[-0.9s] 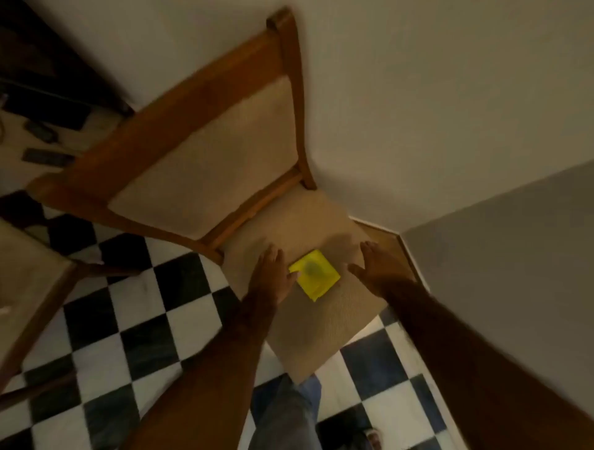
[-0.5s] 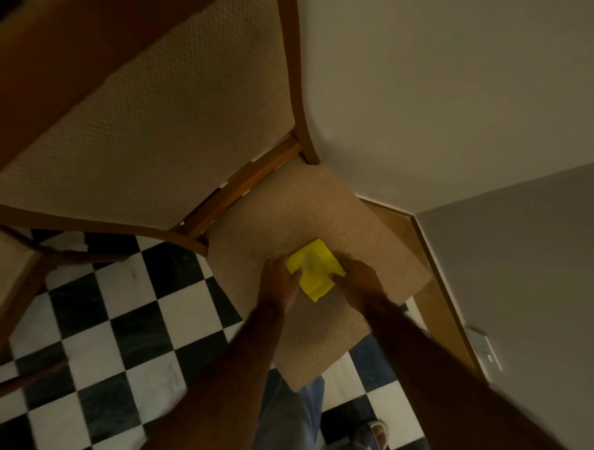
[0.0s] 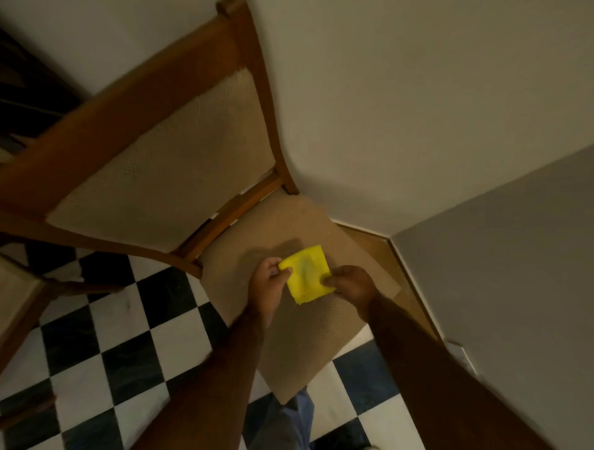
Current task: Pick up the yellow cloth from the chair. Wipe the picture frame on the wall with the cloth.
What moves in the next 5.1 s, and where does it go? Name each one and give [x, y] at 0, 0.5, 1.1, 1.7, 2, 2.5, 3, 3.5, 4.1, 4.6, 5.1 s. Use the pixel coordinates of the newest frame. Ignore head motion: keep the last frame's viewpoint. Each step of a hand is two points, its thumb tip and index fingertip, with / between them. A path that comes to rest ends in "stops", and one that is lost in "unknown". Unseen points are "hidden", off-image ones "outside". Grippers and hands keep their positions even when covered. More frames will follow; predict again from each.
folded yellow cloth: [307, 274] [497, 244] hidden hidden hidden hidden hidden hidden hidden hidden hidden
left hand: [290, 270]/[284, 263] [440, 214]/[430, 188] unknown
right hand: [324, 283]/[330, 279] [534, 290]/[522, 272] unknown

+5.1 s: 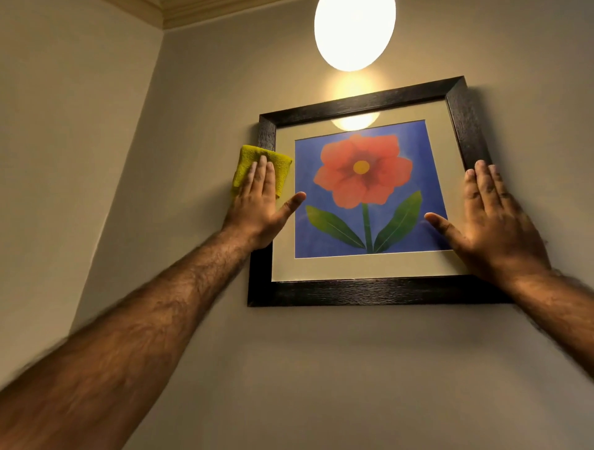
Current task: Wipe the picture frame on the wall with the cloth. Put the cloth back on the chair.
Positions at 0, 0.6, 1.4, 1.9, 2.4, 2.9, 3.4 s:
folded yellow cloth: [262, 171] [264, 233] [248, 233] [180, 261] outside hidden hidden
left hand: [300, 195]/[267, 164] [255, 220]/[266, 205] [245, 216]/[235, 207] [166, 242]/[157, 231] outside unknown
right hand: [432, 216]/[479, 172] [435, 216]/[480, 175] [436, 217]/[481, 177] [192, 262]/[209, 274] outside unknown

